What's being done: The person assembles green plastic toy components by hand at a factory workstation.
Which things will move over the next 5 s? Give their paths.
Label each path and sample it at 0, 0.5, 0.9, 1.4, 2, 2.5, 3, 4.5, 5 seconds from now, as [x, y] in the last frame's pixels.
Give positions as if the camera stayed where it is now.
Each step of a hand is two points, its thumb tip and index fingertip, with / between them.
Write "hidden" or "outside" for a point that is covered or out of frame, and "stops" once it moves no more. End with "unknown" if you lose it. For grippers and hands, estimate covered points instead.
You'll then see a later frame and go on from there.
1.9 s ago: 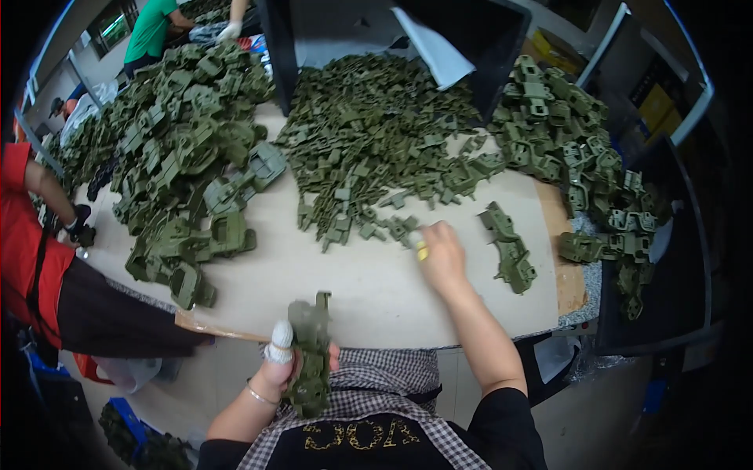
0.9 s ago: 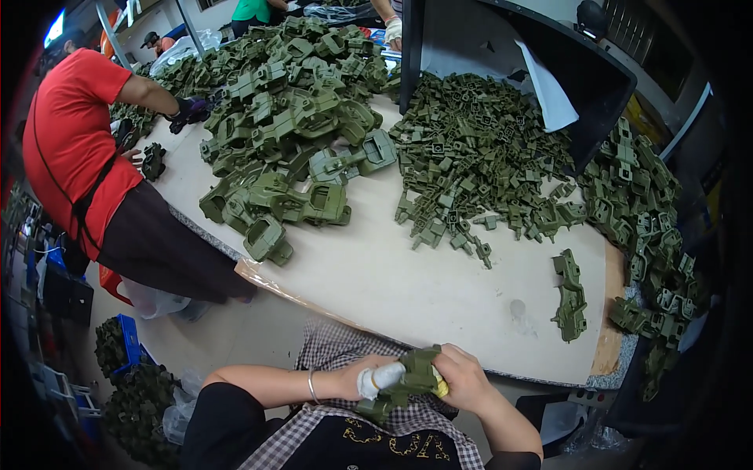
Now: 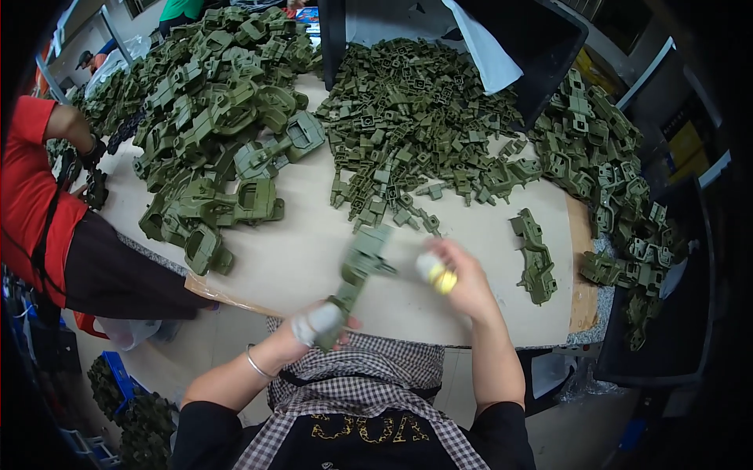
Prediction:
green toy car body half: [354, 282] [325, 261] [371, 275] [418, 310] [414, 303] [317, 291] [337, 275] [335, 277] [362, 277]
green toy car body half: [533, 256] [533, 256] [533, 256] [533, 256] [533, 256] [531, 247] [381, 282] [350, 269] [367, 264]
small green plastic axle piece: [381, 267] [348, 227] [419, 264] hidden hidden hidden hidden hidden hidden
small green plastic axle piece: [429, 223] [387, 301] [358, 336] [398, 361] [395, 351] hidden hidden hidden hidden
left hand: [337, 310]/[352, 306] [294, 290]/[336, 287] [343, 329]/[346, 296] [383, 354]/[366, 305] [386, 349]/[367, 298] [295, 283]/[342, 276] [308, 284]/[346, 245] [351, 286]/[353, 258] [333, 315]/[339, 301]
right hand: [426, 267]/[427, 253] [416, 314]/[407, 307] [373, 354]/[371, 334] [376, 344]/[374, 330] [359, 332]/[362, 310] [499, 290]/[525, 264] [384, 339]/[434, 292] [365, 326]/[399, 269] [407, 306]/[417, 263]

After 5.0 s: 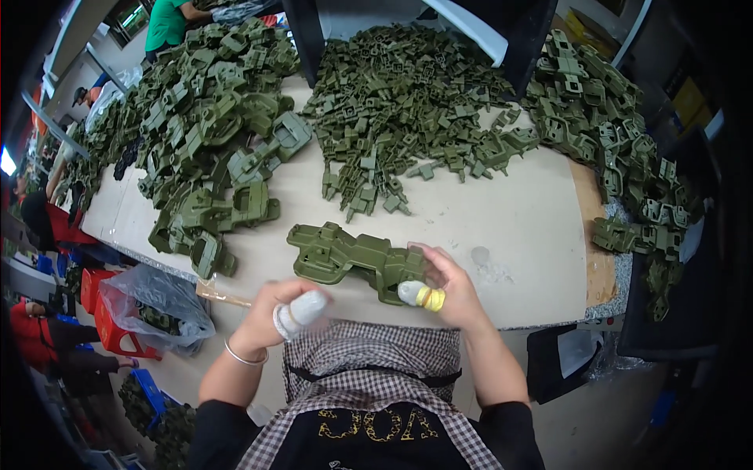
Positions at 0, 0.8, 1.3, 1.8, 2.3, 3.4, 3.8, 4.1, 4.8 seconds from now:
green toy car body half: [356, 266] [377, 274] [389, 273] [388, 264] hidden hidden hidden hidden hidden
green toy car body half: [362, 253] [383, 259] [385, 260] [400, 253] hidden hidden hidden hidden hidden
green toy car body half: [619, 240] [619, 240] [619, 240] [619, 240] [619, 240] [380, 306] [322, 294] [337, 309] [371, 322]
green toy car body half: [620, 229] [620, 229] [620, 229] [620, 229] [620, 229] [410, 307] [560, 245] stops
small green plastic axle piece: hidden hidden hidden hidden hidden hidden [479, 169] [470, 171] [375, 330]
left hand: [327, 305]/[336, 292] [344, 264]/[355, 230] [346, 275]/[346, 248] [340, 278]/[340, 250] [147, 150]/[128, 130] [386, 316]/[384, 278] [298, 262]/[336, 257] [314, 274]/[354, 279] [369, 328]/[365, 282]
right hand: [405, 291]/[412, 246] [416, 282]/[417, 238] [372, 279]/[369, 247] [370, 270]/[365, 243] [597, 248]/[621, 216] [402, 320]/[423, 271] [503, 200]/[516, 178] [472, 185]/[483, 175] [404, 334]/[389, 320]

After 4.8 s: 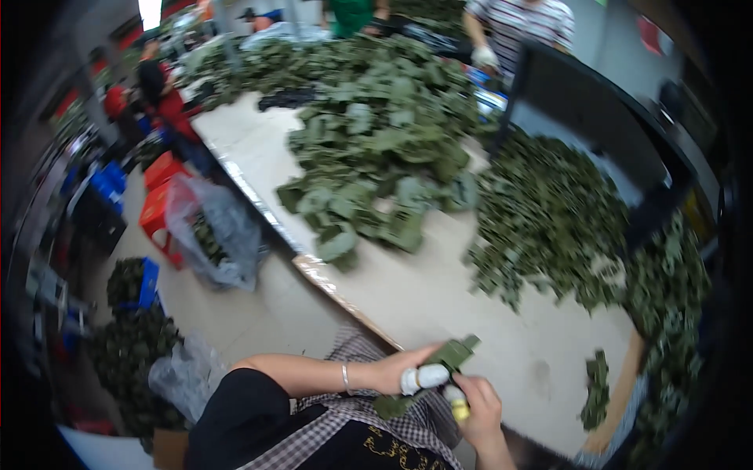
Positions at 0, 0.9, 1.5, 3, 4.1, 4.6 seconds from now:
green toy car body half: [429, 374] [460, 411] [466, 365] [518, 369] [432, 313] [430, 316]
green toy car body half: [595, 390] [595, 390] [595, 390] [595, 390] [595, 390] [539, 346]
small green plastic axle piece: [448, 382] [476, 373] [495, 365] hidden [452, 288] [458, 291]
left hand: [439, 379]/[453, 341] [437, 419]/[443, 407] [427, 381]/[450, 360] [462, 391]/[471, 349] [412, 297]/[446, 290] [414, 291]/[446, 300]
right hand: [458, 396]/[458, 380] [460, 414]/[465, 393] [482, 365]/[489, 352] [455, 365]/[459, 345] [578, 395]/[610, 390] [526, 388]/[553, 369]

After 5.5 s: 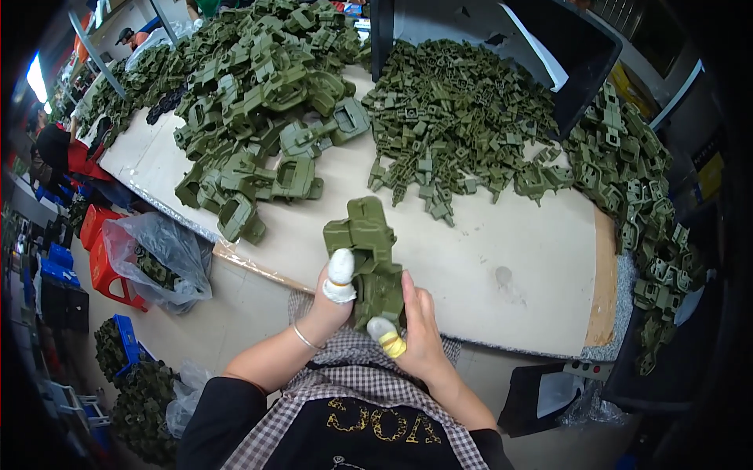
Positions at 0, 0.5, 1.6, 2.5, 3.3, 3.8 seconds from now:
green toy car body half: [352, 264] [359, 262] [394, 285] [402, 270] [420, 283] hidden
green toy car body half: [378, 258] [385, 259] [407, 271] [408, 251] [425, 267] hidden
left hand: [358, 253]/[371, 236] [374, 268]/[374, 243] [388, 290]/[392, 260] [358, 264]/[367, 233] [376, 283]/[381, 255] [189, 109]/[188, 106]
right hand: [377, 325]/[411, 271] [372, 321]/[412, 272] [421, 298]/[430, 253] [444, 282]/[468, 238] [408, 277]/[405, 248] [504, 267]/[527, 233]

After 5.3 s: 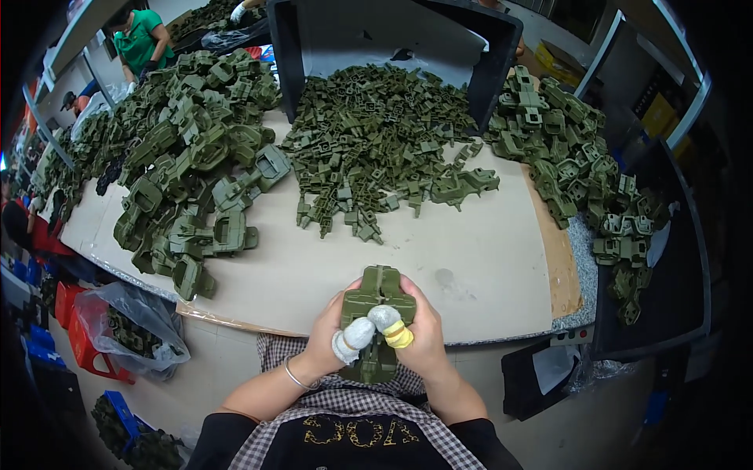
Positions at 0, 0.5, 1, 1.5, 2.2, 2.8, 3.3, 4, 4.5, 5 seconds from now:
green toy car body half: [362, 320] [296, 339] [304, 326] [319, 344] [364, 362] [360, 341] [302, 259] [273, 277] [294, 271] [294, 259]
green toy car body half: [392, 320] [460, 268] stops
small green plastic axle piece: hidden [368, 233] [362, 290] [342, 327] hidden hidden hidden hidden [331, 240] [336, 237]
small green plastic axle piece: hidden hidden hidden hidden hidden hidden hidden [374, 254] [371, 257] [365, 273]
left hand: [356, 317]/[351, 281] [270, 299]/[308, 296] [274, 295]/[326, 327] [326, 337]/[341, 323] [358, 377]/[361, 353] [358, 348]/[360, 326] [280, 286]/[313, 289] [245, 309]/[280, 302] [263, 304]/[301, 299] [276, 296]/[304, 297]
right hand: [393, 310]/[416, 274] [388, 247]/[396, 228] [384, 309]/[378, 283] [369, 348]/[347, 332] [394, 362]/[385, 334] [390, 314]/[387, 303] [395, 213]/[393, 192] [388, 273]/[390, 242] [399, 274]/[397, 262] [382, 294]/[376, 267]

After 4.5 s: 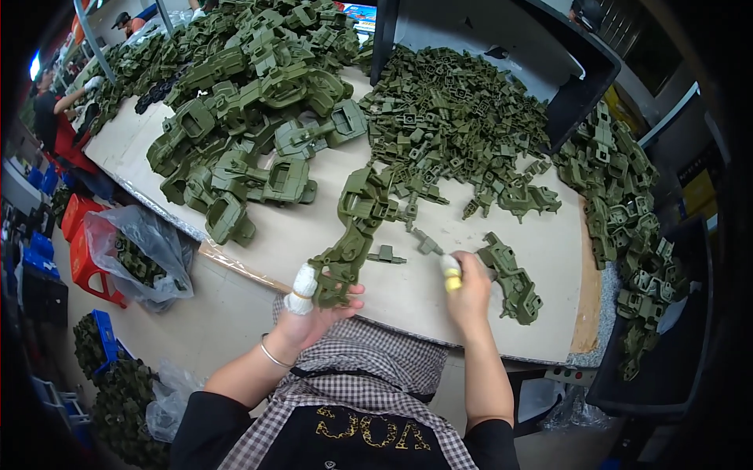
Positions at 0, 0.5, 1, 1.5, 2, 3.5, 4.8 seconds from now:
green toy car body half: [352, 239] [356, 226] [380, 238] [392, 250] [459, 299] [356, 274] [363, 257]
green toy car body half: [511, 277] [511, 277] [511, 277] [511, 277] [511, 277] [377, 267] [388, 256]
small green plastic axle piece: [400, 216] [408, 215] [417, 214] [435, 224] hidden hidden hidden
small green plastic axle piece: [428, 244] [423, 259] [384, 299] [386, 306] [436, 345] hidden hidden
left hand: [309, 267]/[349, 270] [325, 262]/[354, 269] [345, 273]/[372, 264] [373, 304]/[380, 276] [411, 336]/[410, 280] [338, 272]/[374, 240] [371, 261]/[375, 244]
right hand: [451, 269]/[454, 256] [433, 285]/[437, 257] [412, 322]/[410, 298] [413, 335]/[405, 307] [391, 326]/[394, 302] [377, 330]/[427, 282] [375, 315]/[413, 271]

